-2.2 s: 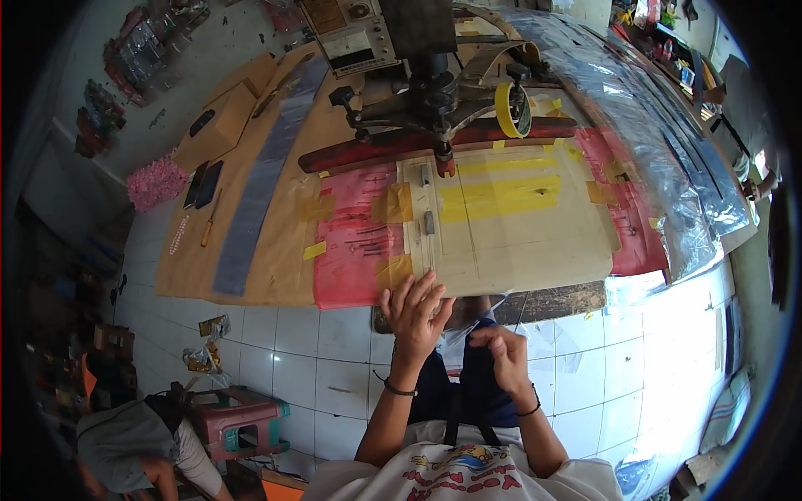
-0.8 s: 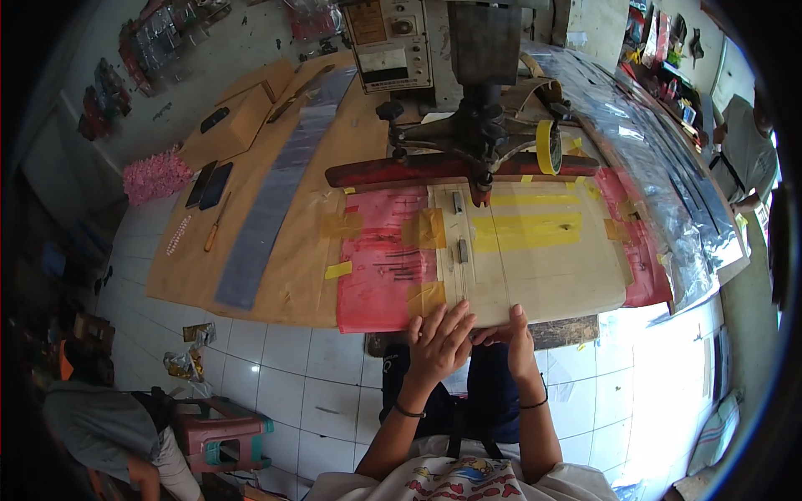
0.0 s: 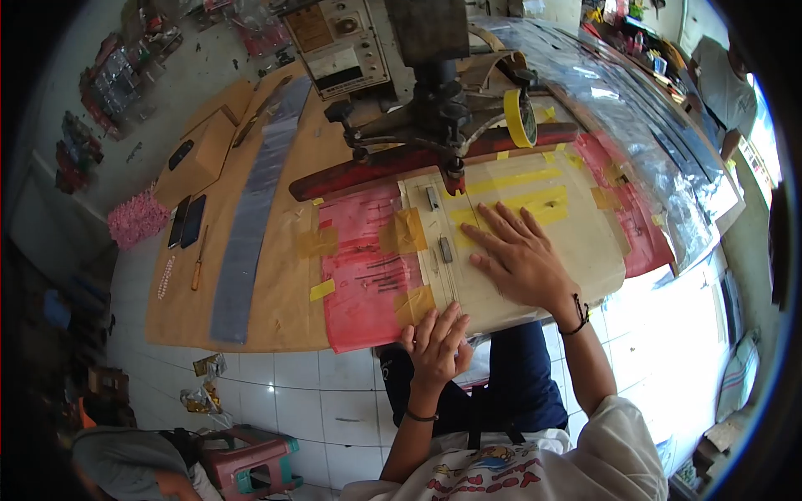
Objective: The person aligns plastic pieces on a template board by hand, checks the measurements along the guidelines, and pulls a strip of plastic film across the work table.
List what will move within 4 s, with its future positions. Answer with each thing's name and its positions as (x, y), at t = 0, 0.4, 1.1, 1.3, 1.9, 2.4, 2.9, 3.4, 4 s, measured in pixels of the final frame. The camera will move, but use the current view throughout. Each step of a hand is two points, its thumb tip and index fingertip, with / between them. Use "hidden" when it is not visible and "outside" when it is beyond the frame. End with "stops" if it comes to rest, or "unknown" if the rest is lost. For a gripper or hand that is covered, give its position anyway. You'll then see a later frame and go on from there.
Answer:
clear plastic film strip: (491, 288) (489, 294) (491, 286) (492, 287) (495, 311) (482, 335) (384, 433) (384, 419) (397, 429)
left hand: (460, 335)/(464, 314) (460, 337)/(462, 316) (481, 339)/(477, 320) (482, 341)/(476, 321) (462, 290)/(473, 285) (443, 298)/(452, 291) (202, 492)/outside outside outside
right hand: (475, 259)/(468, 225) (498, 254)/(494, 222) (498, 238)/(504, 219) (494, 243)/(507, 228) (498, 266)/(505, 225) (508, 284)/(510, 237) (421, 395)/(418, 391) (440, 352)/(445, 347) (479, 389)/(460, 384)

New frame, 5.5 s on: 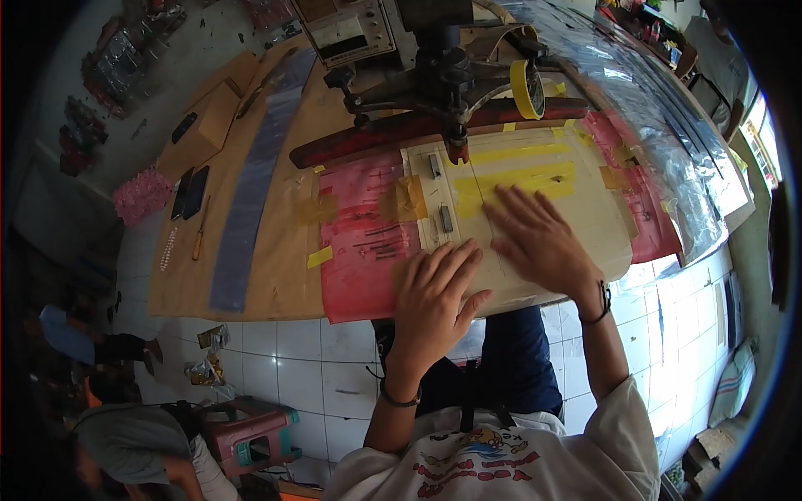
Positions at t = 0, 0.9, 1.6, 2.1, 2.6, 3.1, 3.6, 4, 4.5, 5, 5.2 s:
clear plastic film strip: (495, 269) (500, 257) (491, 251) (491, 257) (492, 256) (490, 254) stops
left hand: (487, 293)/(477, 253) (483, 265)/(463, 217) (486, 259)/(455, 211) (481, 256)/(455, 210) (480, 253)/(455, 212) (480, 255)/(456, 214) (480, 256)/(456, 214) (481, 254)/(456, 214) (469, 244)/(440, 201) (456, 241)/(437, 202) (453, 239)/(440, 202)
right hand: (498, 239)/(491, 202) (507, 218)/(495, 186) (504, 208)/(488, 183) (502, 203)/(487, 179) (502, 201)/(490, 180) (506, 208)/(493, 190) (503, 209)/(493, 189) (504, 209)/(497, 192) stops

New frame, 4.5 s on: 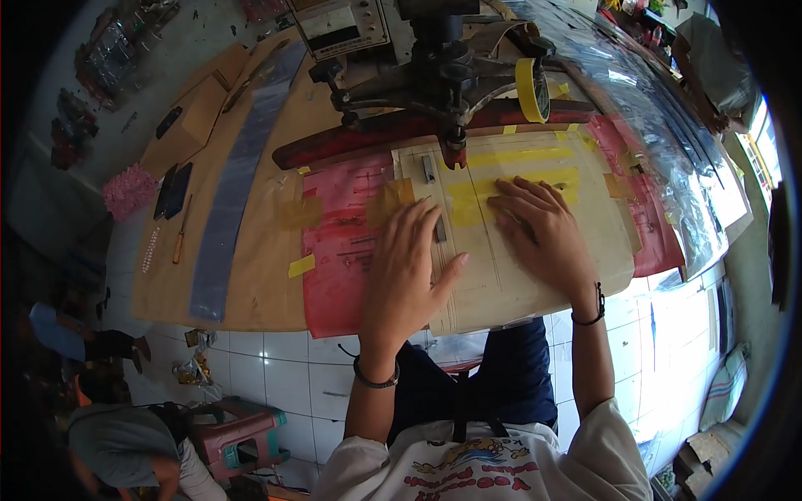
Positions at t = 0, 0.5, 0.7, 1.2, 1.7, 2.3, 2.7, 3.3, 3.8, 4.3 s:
left hand: (464, 256)/(434, 208) (450, 253)/(430, 209) (447, 250)/(434, 209) (457, 255)/(447, 217) (457, 253)/(444, 210) (455, 255)/(453, 222) stops

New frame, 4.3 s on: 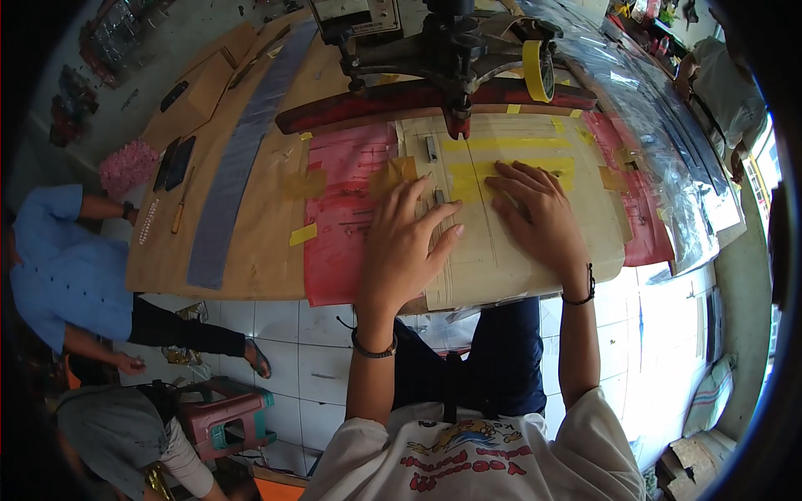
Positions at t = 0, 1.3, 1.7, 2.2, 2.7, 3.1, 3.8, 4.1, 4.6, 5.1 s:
right hand: (500, 201)/(495, 180) (501, 200)/(494, 176) (501, 201)/(495, 176) (534, 220)/(532, 213) (530, 222)/(529, 218) stops

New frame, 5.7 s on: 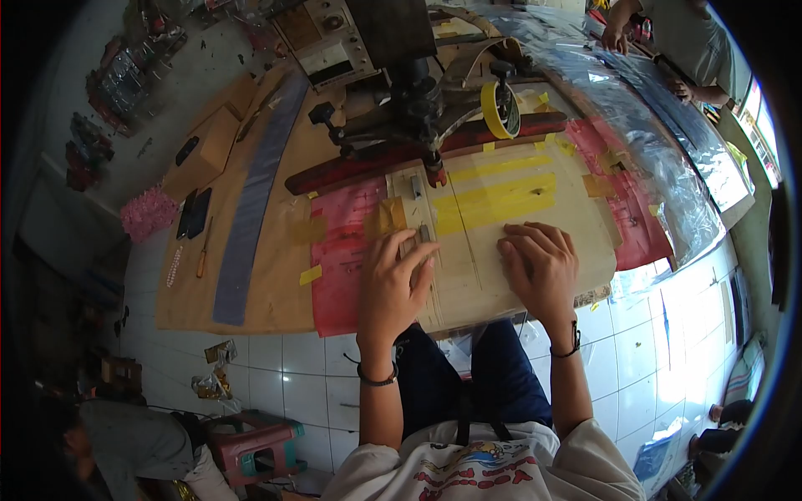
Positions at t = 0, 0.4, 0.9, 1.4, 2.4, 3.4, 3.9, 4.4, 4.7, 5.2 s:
right hand: (509, 246)/(511, 242) (504, 249)/(506, 242) (473, 229)/(471, 194) (475, 223)/(477, 189) (473, 218)/(477, 203) (488, 216)/(490, 210) (463, 236)/(458, 205) (452, 245)/(452, 207) (465, 236)/(466, 203) (466, 232)/(463, 203)

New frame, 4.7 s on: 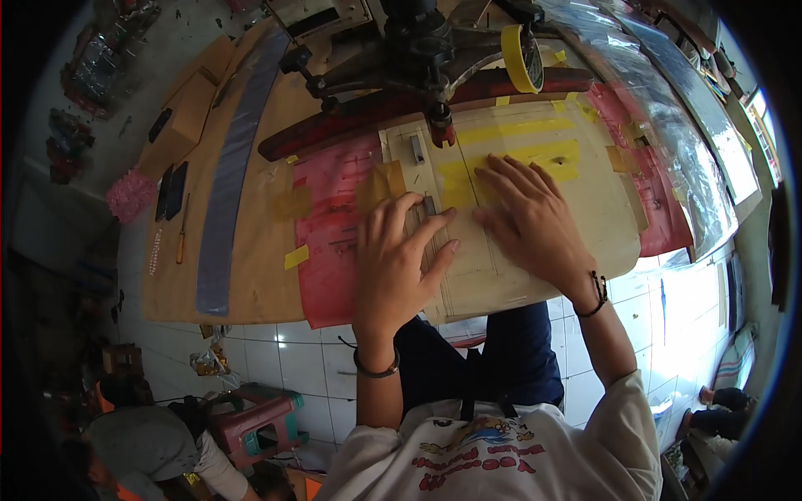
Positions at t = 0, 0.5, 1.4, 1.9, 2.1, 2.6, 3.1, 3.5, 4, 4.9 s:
left hand: (453, 245)/(448, 213) (452, 240)/(447, 214) (449, 249)/(448, 227) (449, 247)/(447, 220) (449, 246)/(447, 218) (449, 244)/(444, 218) (453, 244)/(442, 214) (454, 242)/(438, 206) stops
right hand: (479, 210)/(479, 170) (480, 206)/(475, 170) (499, 209)/(488, 193) (498, 204)/(484, 189) (498, 205)/(484, 186) (489, 208)/(477, 180) stops

